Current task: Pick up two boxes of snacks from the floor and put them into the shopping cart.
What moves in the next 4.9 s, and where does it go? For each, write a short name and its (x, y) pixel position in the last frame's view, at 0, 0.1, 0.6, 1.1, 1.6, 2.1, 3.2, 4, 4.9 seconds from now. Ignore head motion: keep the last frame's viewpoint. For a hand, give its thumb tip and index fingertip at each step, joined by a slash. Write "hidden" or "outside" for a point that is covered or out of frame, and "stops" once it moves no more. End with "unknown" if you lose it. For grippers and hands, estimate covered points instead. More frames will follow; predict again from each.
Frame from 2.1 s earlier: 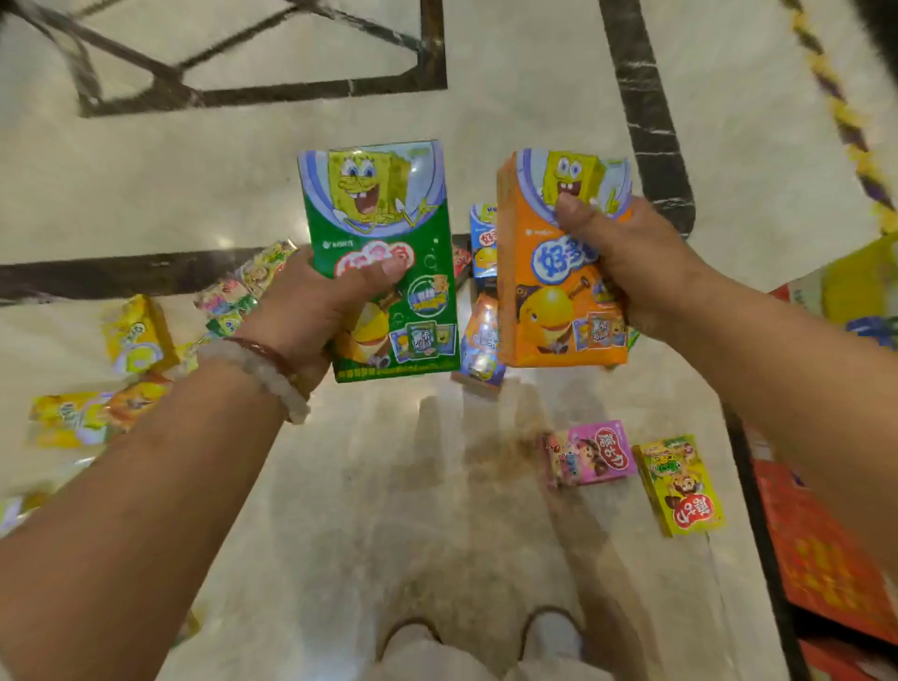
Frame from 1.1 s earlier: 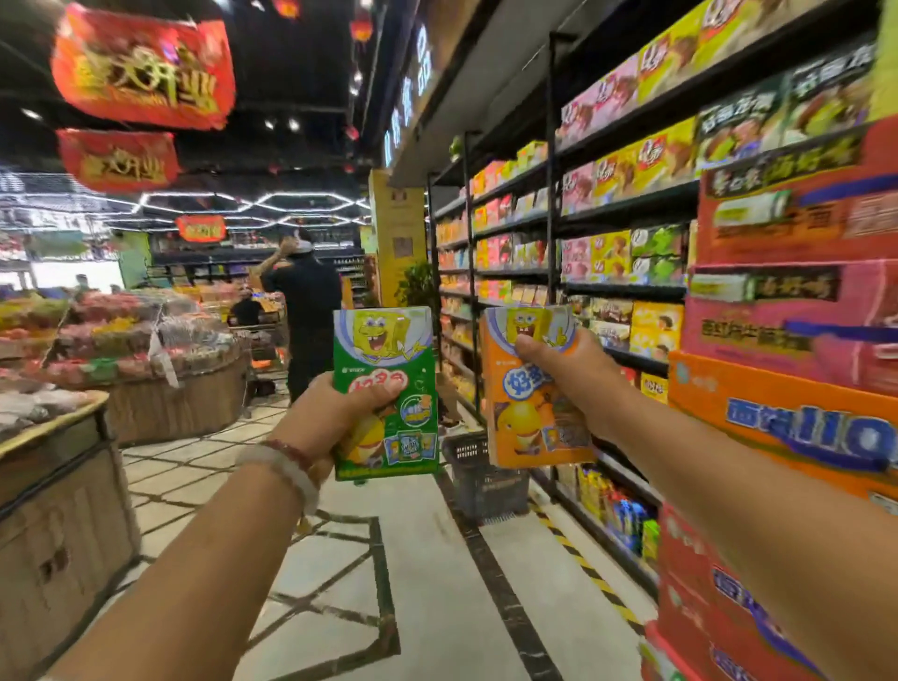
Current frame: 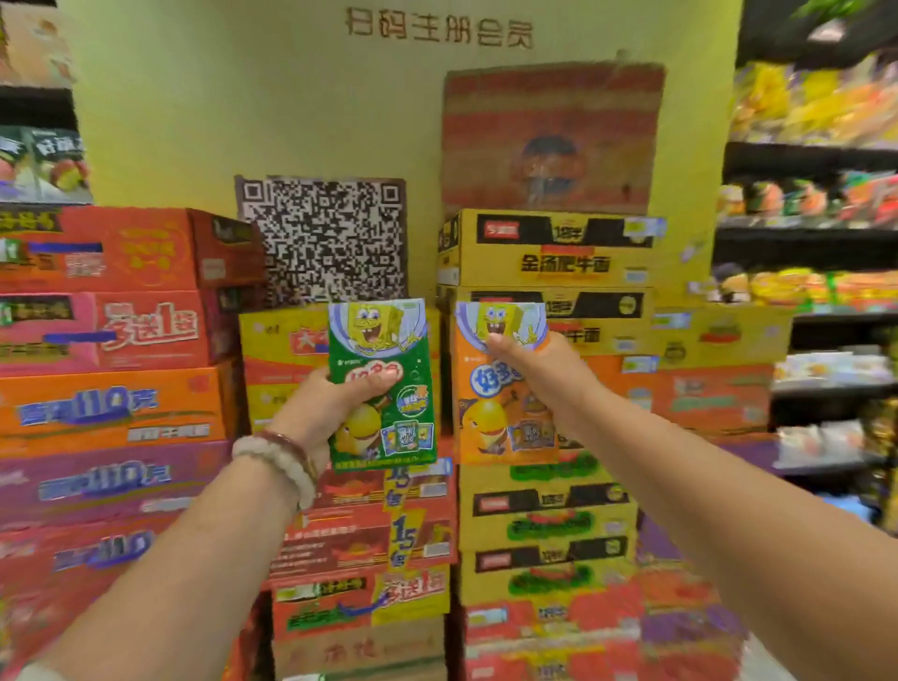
green SpongeBob snack box: (382, 383) (478, 394) (756, 379) outside outside outside outside outside outside
orange SpongeBob snack box: (505, 383) (606, 401) outside outside outside outside outside outside outside
left hand: (423, 371)/(415, 367) (509, 382)/(490, 385) (774, 375)/(754, 376) outside outside outside outside outside outside
right hand: (503, 331)/(512, 340) (584, 347)/(595, 359) outside outside outside outside outside outside outside

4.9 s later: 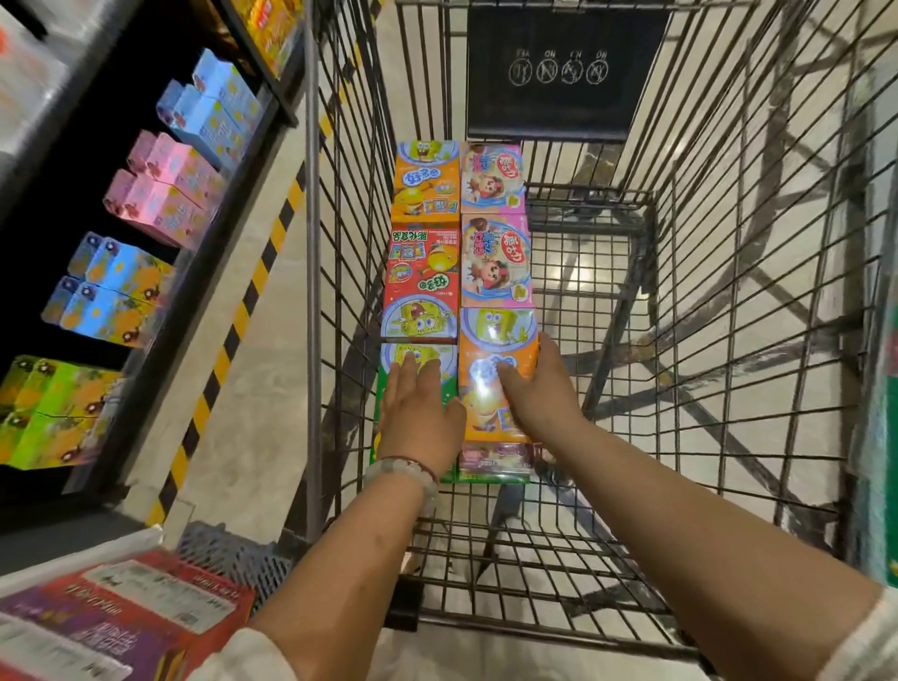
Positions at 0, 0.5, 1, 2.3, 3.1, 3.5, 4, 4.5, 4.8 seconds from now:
green SpongeBob snack box: (417, 400) (396, 463) hidden hidden hidden hidden hidden hidden hidden
orange SpongeBob snack box: (498, 374) (499, 416) hidden hidden hidden hidden hidden hidden hidden
left hand: (450, 387)/(427, 344) (441, 283)/(428, 209) unknown
right hand: (501, 358)/(521, 330) (517, 244)/(525, 198) unknown

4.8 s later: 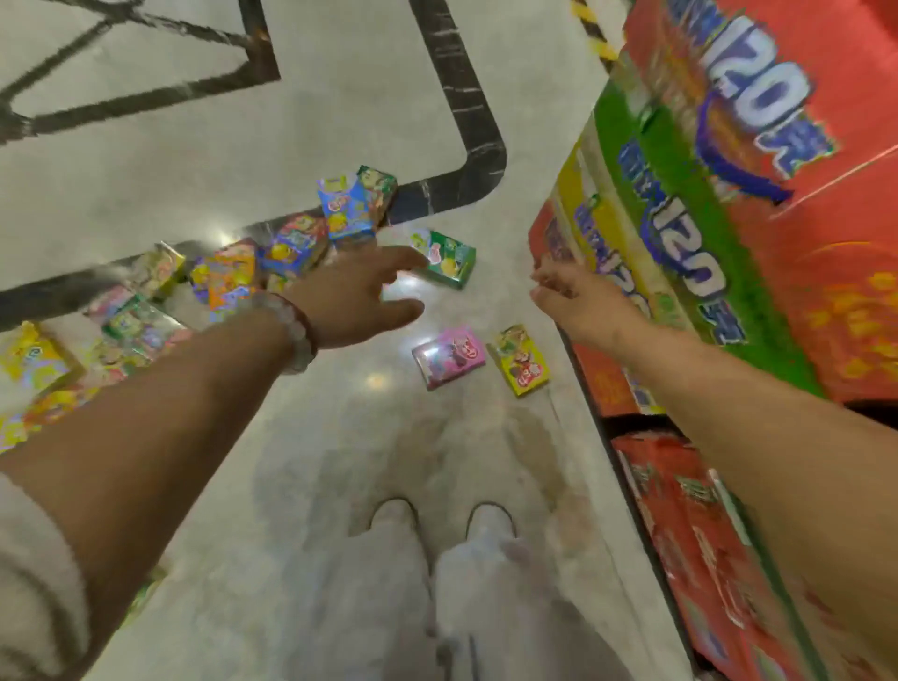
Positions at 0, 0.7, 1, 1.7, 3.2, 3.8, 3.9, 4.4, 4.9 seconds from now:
pink chocolate mushroom snack box: (449, 357) (456, 354) (449, 359) (290, 111) hidden hidden hidden hidden hidden
yellow chocolate mushroom snack box: (519, 359) (514, 358) (510, 360) (491, 136) hidden hidden hidden hidden hidden
left hand: (422, 304)/(420, 257) (458, 361)/(443, 335) (452, 361)/(432, 347) (313, 104)/(301, 99) unknown
right hand: (529, 286)/(526, 279) (508, 361)/(529, 350) (498, 356)/(521, 349) (469, 111)/(484, 107) unknown

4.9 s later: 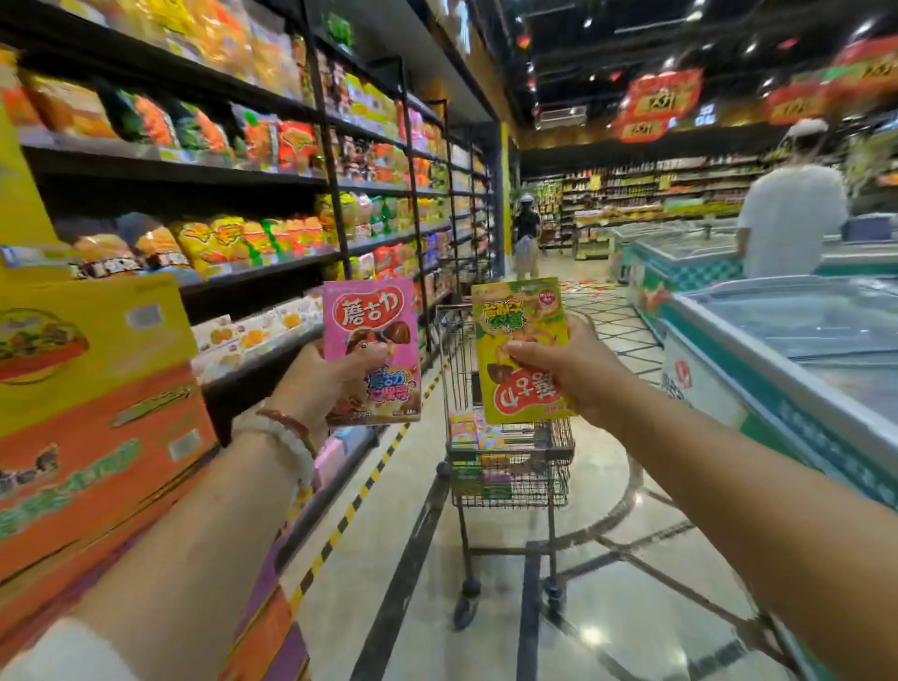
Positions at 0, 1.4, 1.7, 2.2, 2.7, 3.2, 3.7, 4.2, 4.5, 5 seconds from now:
pink chocolate mushroom snack box: (372, 351) (465, 347) (473, 358) (473, 374) (474, 404) (465, 422) (467, 415) (460, 402) stops
yellow chocolate mushroom snack box: (522, 351) (499, 340) (504, 351) (503, 371) (509, 410) (491, 421) (489, 415) (483, 406) stops
left hand: (400, 346)/(391, 337) (475, 340)/(469, 347) (481, 352)/(472, 359) (478, 372)/(474, 374) (478, 398)/(466, 401) (467, 417)/(453, 416) (477, 416)/(470, 421) (468, 404)/(461, 409) stops
right hand: (507, 346)/(526, 324) (495, 341)/(502, 339) (498, 351)/(503, 352) (496, 369)/(502, 370) (502, 404)/(508, 407) (493, 415)/(498, 417) (491, 411)/(496, 410) (487, 415)/(488, 407) stops

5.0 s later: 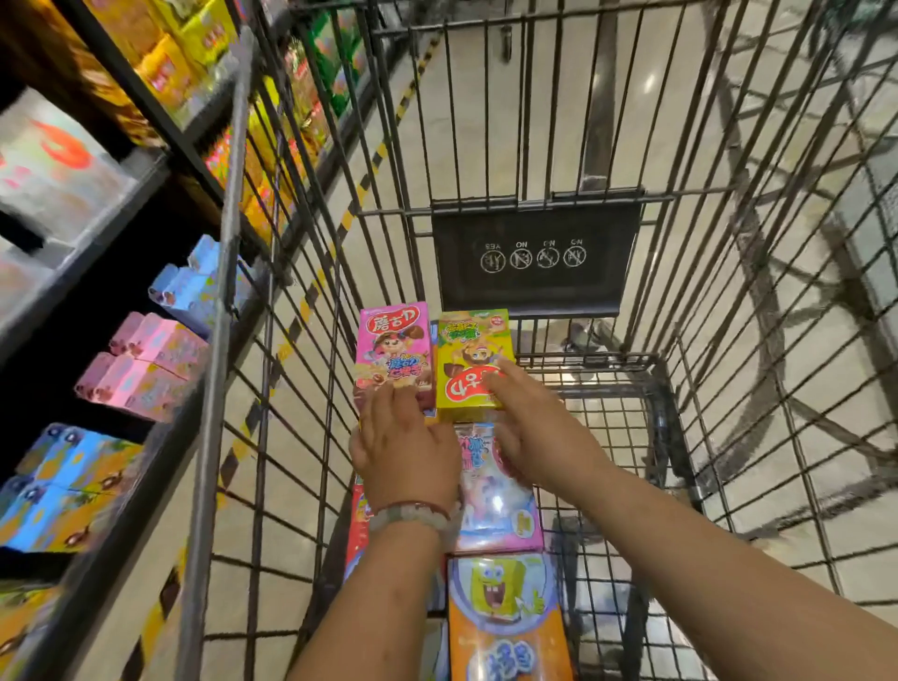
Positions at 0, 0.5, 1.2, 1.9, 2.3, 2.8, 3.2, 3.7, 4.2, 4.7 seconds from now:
pink chocolate mushroom snack box: (394, 352) (354, 375) (354, 375) hidden hidden hidden hidden hidden hidden hidden
yellow chocolate mushroom snack box: (474, 362) (399, 488) hidden hidden hidden hidden hidden hidden hidden hidden

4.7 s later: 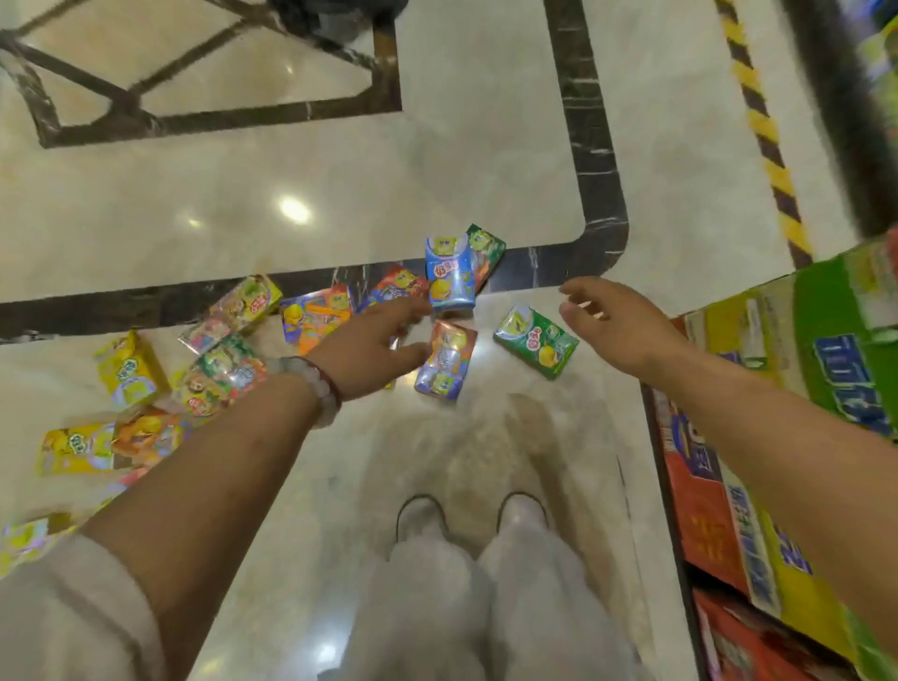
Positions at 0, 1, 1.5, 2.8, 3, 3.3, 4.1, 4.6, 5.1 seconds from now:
green SpongeBob snack box: (536, 340) (506, 361) (506, 347) hidden hidden hidden hidden hidden hidden
left hand: (435, 345)/(432, 304) (466, 360)/(440, 346) (461, 340)/(443, 322) unknown
right hand: (562, 298)/(560, 282) (492, 357)/(515, 345) (491, 338)/(509, 318) unknown

